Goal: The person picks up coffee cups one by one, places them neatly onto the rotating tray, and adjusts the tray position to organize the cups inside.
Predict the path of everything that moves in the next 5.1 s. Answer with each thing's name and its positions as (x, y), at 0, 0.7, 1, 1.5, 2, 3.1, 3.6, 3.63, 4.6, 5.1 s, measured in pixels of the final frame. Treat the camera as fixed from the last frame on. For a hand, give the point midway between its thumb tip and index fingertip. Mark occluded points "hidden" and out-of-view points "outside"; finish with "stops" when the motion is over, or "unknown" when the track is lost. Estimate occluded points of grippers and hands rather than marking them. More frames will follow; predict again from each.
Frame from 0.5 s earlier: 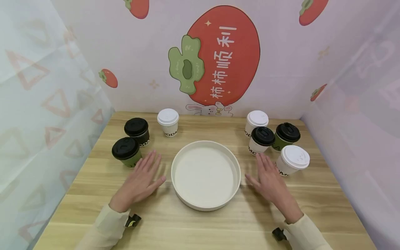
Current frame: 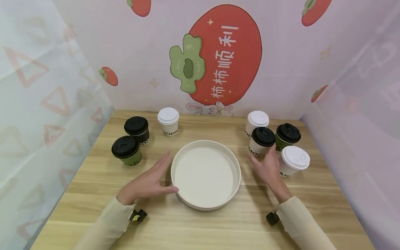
white cup with black lid: (261, 141) (257, 140) (249, 134) (214, 142) (188, 161) (183, 173) stops
white cup with white lid: (256, 123) (256, 123) (256, 123) (256, 123) (256, 123) (256, 123) (256, 123) (256, 123) (256, 123) (249, 119)
right hand: (264, 148) (260, 142) (251, 138) (216, 145) (191, 164) (215, 154) (249, 139) (250, 138) (255, 126) (247, 122)

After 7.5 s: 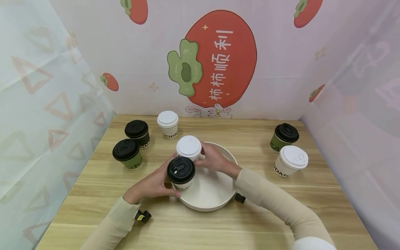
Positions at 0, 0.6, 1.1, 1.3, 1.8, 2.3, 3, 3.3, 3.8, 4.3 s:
white cup with white lid: (291, 161) (291, 161) (291, 161) (291, 161) (291, 161) (291, 161) (281, 156) (267, 148) (232, 142) (216, 145)
right hand: (192, 153) (209, 151) (249, 159) (268, 161) (309, 159) (298, 164) (285, 157) (271, 149) (236, 143) (218, 144)

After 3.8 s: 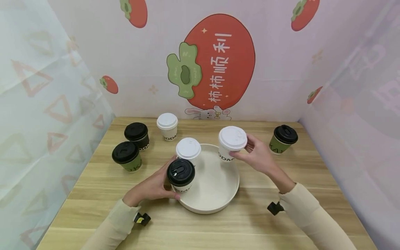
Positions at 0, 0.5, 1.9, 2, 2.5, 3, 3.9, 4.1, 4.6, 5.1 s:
white cup with white lid: (231, 144) (216, 146) (213, 150) (213, 150) (213, 150) (213, 150) (213, 150) (213, 150) (208, 149) (207, 148)
green cup with black lid: (283, 140) (283, 140) (283, 140) (283, 140) (283, 140) (284, 139) (258, 141) (249, 146) (233, 158) (228, 160)
right hand: (235, 144) (218, 146) (245, 151) (253, 154) (287, 153) (287, 140) (261, 144) (252, 148) (236, 159) (231, 162)

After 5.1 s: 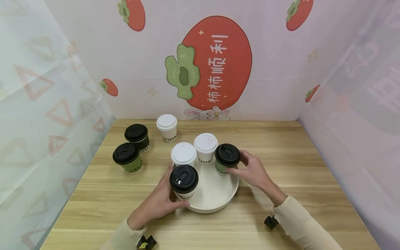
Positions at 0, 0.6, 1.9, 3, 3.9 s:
white cup with black lid: (184, 183) (184, 183) (180, 171) (182, 162) (189, 153)
white cup with white lid: (184, 156) (184, 156) (192, 150) (199, 148) (212, 148)
white cup with white lid: (206, 148) (206, 148) (216, 150) (222, 154) (228, 165)
green cup with black lid: (227, 159) (226, 160) (229, 170) (227, 179) (219, 188)
left hand: (180, 183) (180, 183) (147, 185) (127, 156) (129, 156)

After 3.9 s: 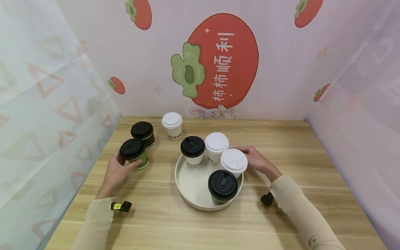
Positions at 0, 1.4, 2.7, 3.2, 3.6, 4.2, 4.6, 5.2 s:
white cup with black lid: (193, 151) (203, 146) stops
white cup with white lid: (216, 147) (226, 151) stops
white cup with white lid: (233, 164) (232, 174) stops
green cup with black lid: (223, 187) (210, 189) stops
green cup with black lid: (134, 153) (189, 158) (200, 164) (204, 163) (209, 163) stops
left hand: (134, 153) (188, 158) (197, 168) (200, 167) (203, 167) (191, 162) (171, 142) (172, 127)
right hand: (234, 152) (241, 164) stops

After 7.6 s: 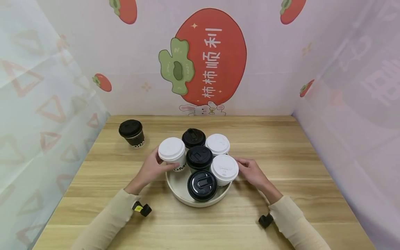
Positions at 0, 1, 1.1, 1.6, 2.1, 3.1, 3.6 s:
white cup with black lid: (194, 141) (194, 141) (194, 141) (194, 141) (194, 141) (206, 140) (206, 140)
white cup with white lid: (217, 147) (217, 147) (217, 147) (217, 147) (217, 147) (224, 157) (224, 156)
white cup with white lid: (224, 171) (224, 171) (224, 171) (224, 171) (224, 171) (217, 181) (217, 180)
green cup with black lid: (202, 187) (202, 187) (202, 187) (202, 187) (202, 187) (188, 184) (188, 184)
white cup with white lid: (173, 154) (176, 155) (176, 155) (176, 155) (176, 155) (183, 146) (183, 145)
black cup with black lid: (132, 133) (132, 133) (132, 133) (132, 133) (132, 133) (134, 141) (154, 152)
left hand: (174, 154) (166, 158) (158, 156) (125, 144) (130, 134) (135, 142) (154, 155)
right hand: (232, 161) (232, 161) (232, 161) (229, 149) (225, 151) (232, 162) (232, 162)

